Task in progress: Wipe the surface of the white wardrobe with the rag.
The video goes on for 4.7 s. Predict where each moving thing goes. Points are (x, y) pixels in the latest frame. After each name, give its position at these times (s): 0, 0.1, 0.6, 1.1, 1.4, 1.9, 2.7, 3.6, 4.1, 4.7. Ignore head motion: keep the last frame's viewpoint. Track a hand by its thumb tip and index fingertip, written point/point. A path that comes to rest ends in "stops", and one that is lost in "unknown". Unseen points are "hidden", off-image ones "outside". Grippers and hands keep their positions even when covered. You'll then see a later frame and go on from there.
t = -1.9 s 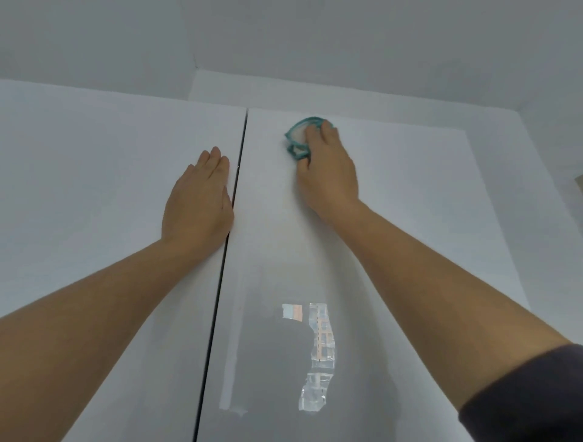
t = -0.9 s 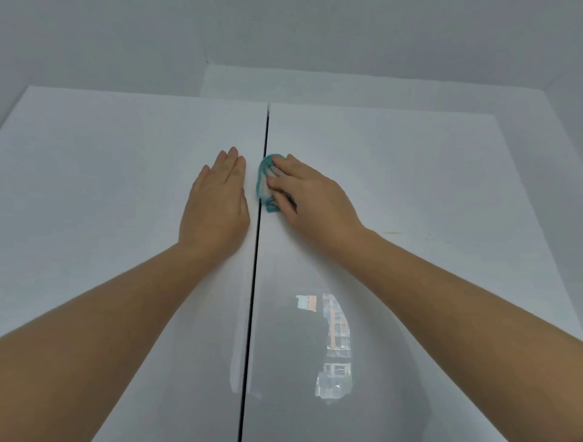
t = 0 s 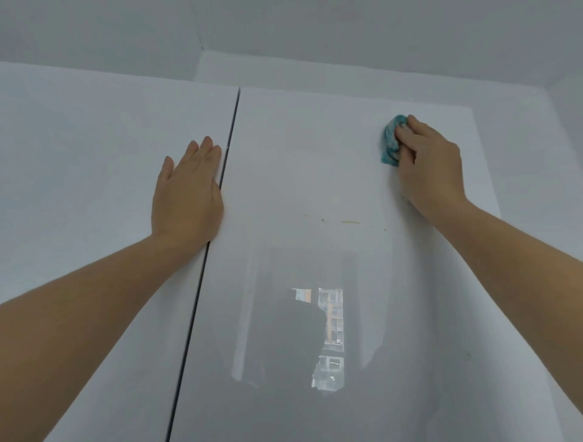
teal and white rag: (394, 139) (407, 141) (463, 162) (416, 175) (345, 171) (250, 172) (252, 214) (424, 194) (488, 227) (353, 232)
left hand: (203, 178)/(210, 143) (202, 178)/(209, 143) (200, 183)/(208, 149) (197, 183)/(209, 149) (194, 183)/(212, 150) (185, 184)/(208, 152) (175, 189)/(203, 156) (171, 204)/(191, 168) (190, 221)/(203, 189) (192, 222)/(204, 187)
right hand: (409, 144)/(396, 127) (421, 146)/(409, 127) (479, 173)/(464, 169) (427, 186)/(421, 166) (355, 185)/(350, 160) (265, 193)/(255, 158) (272, 233)/(253, 214) (439, 216)/(429, 187) (497, 246)/(491, 214) (364, 256)/(359, 216)

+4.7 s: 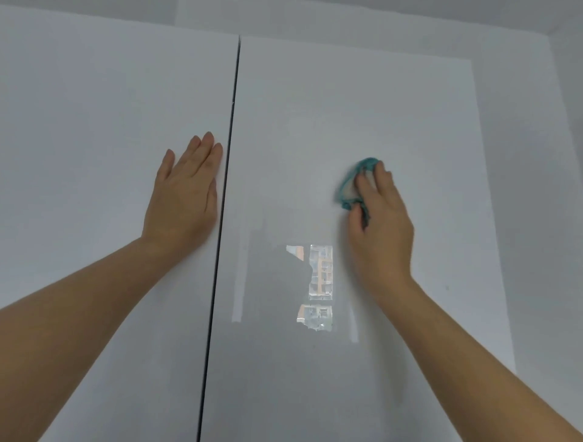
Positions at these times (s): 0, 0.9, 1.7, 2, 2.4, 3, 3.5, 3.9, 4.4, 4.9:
teal and white rag: (355, 185) (222, 238) (445, 224) (479, 238) (457, 270) (279, 280) (212, 356) (349, 321) (486, 336) (423, 366)
left hand: (206, 178)/(214, 144) (201, 177)/(213, 143) (219, 183)/(213, 146) (211, 214)/(202, 173) (209, 235)/(205, 193) (205, 235)/(204, 192) (202, 235)/(203, 194) (217, 240)/(205, 195) (210, 242)/(204, 195) (215, 244)/(206, 194)
right hand: (364, 207)/(361, 171) (246, 260)/(226, 233) (452, 247)/(449, 218) (484, 262)/(486, 230) (460, 294)/(465, 261) (292, 306)/(283, 275) (242, 361)/(218, 347) (370, 338)/(351, 316) (493, 366)/(491, 333) (427, 397)/(429, 359)

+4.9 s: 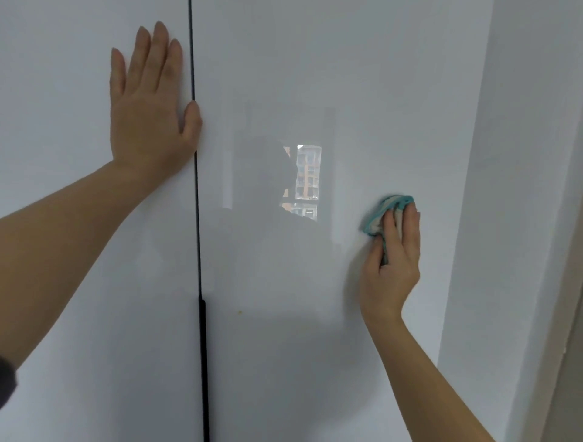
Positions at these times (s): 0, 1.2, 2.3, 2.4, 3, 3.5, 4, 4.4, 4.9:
teal and white rag: (385, 216) (210, 263) (430, 255) (435, 258) (419, 269) (263, 283) (213, 312) (215, 360) (275, 331)
left hand: (188, 100)/(169, 36) (198, 107)/(196, 55) (193, 290)/(182, 246) (195, 299)/(188, 263) (207, 316)/(203, 297) (189, 324)/(204, 294) (191, 327)/(198, 303) (192, 337)/(201, 304) (202, 323)/(205, 295)
right hand: (384, 238)/(391, 210) (236, 269)/(214, 257) (423, 276)/(438, 253) (427, 278)/(444, 254) (407, 286)/(430, 264) (268, 309)/(263, 282) (231, 327)/(217, 309) (236, 371)/(216, 359) (307, 342)/(281, 330)

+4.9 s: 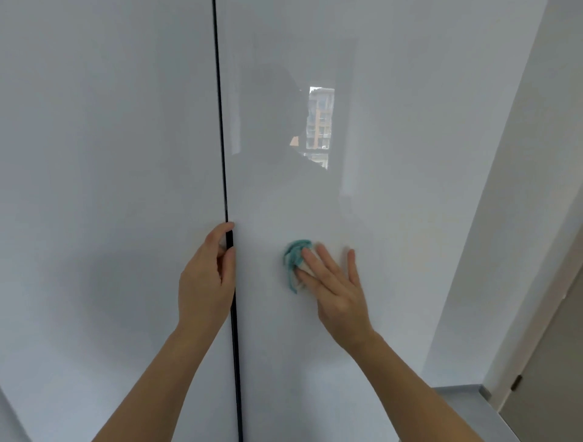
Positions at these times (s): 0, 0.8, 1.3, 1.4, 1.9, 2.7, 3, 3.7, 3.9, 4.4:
teal and white rag: (297, 262) (453, 253) (313, 237) (275, 242) (404, 217) (328, 265) (263, 271) (341, 291) (404, 283) (414, 301)
right hand: (327, 272)/(302, 260) (444, 266)/(459, 250) (317, 265)/(315, 235) (287, 267)/(276, 242) (407, 244)/(404, 216) (322, 288)/(327, 264) (266, 292)/(258, 275) (357, 306)/(343, 291) (413, 294)/(409, 279) (409, 319)/(415, 301)

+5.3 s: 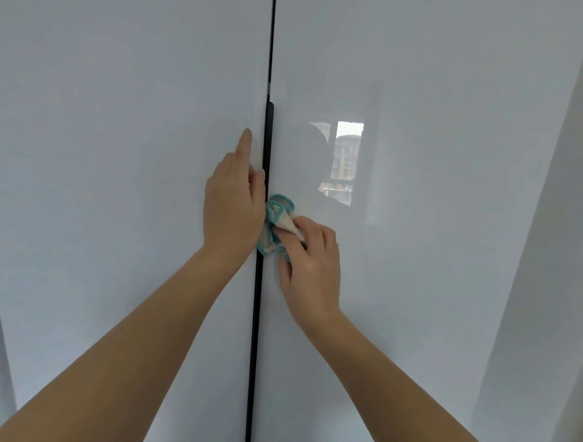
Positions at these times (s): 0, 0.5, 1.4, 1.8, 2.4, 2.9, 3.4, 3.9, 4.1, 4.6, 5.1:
teal and white rag: (277, 223) (276, 225) (485, 247) (484, 254) (277, 255) (262, 332) (261, 355) (405, 249) (497, 269) (385, 307) (281, 352)
left hand: (255, 170)/(245, 131) (252, 281)/(251, 248) (254, 284)/(248, 254) (255, 286)/(251, 255) (249, 292)/(256, 255) (236, 289)/(258, 257) (246, 278)/(257, 253) (257, 288)/(255, 258) (256, 293)/(252, 259) (252, 290)/(248, 261) (252, 288)/(246, 261)
right hand: (290, 243)/(282, 221) (290, 248)/(278, 227) (475, 265)/(486, 246) (465, 263)/(485, 255) (289, 270)/(284, 264) (275, 344)/(276, 341) (274, 358)/(284, 357) (396, 264)/(406, 252) (479, 277)/(498, 271) (377, 320)/(384, 319) (301, 354)/(299, 362)

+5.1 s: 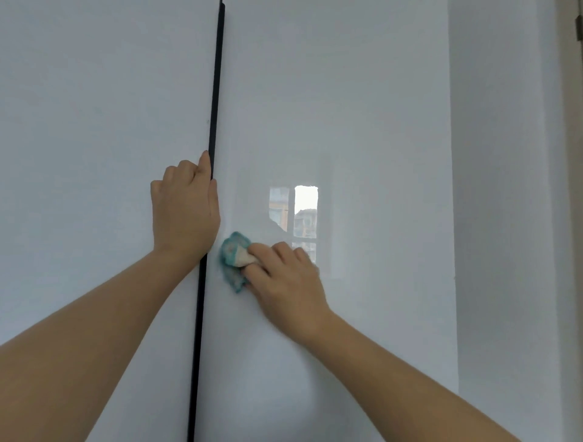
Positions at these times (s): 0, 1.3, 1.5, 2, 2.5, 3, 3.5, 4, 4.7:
teal and white rag: (237, 260) (210, 253) (207, 281) (195, 424) (211, 234) (213, 229) (199, 375) (270, 350) (402, 343)
left hand: (204, 182)/(198, 156) (207, 178)/(210, 159) (209, 178)/(212, 158) (204, 180)/(212, 160) (185, 176)/(211, 176) (180, 182)/(211, 168) (204, 227)/(202, 190) (200, 259)/(197, 222) (194, 262)/(194, 225)
right hand: (261, 265)/(259, 268) (236, 274)/(223, 269) (235, 297)/(219, 293) (218, 407)/(212, 425) (234, 247)/(228, 240) (229, 247)/(224, 244) (223, 374)/(218, 382) (288, 348)/(292, 353) (385, 355)/(389, 346)

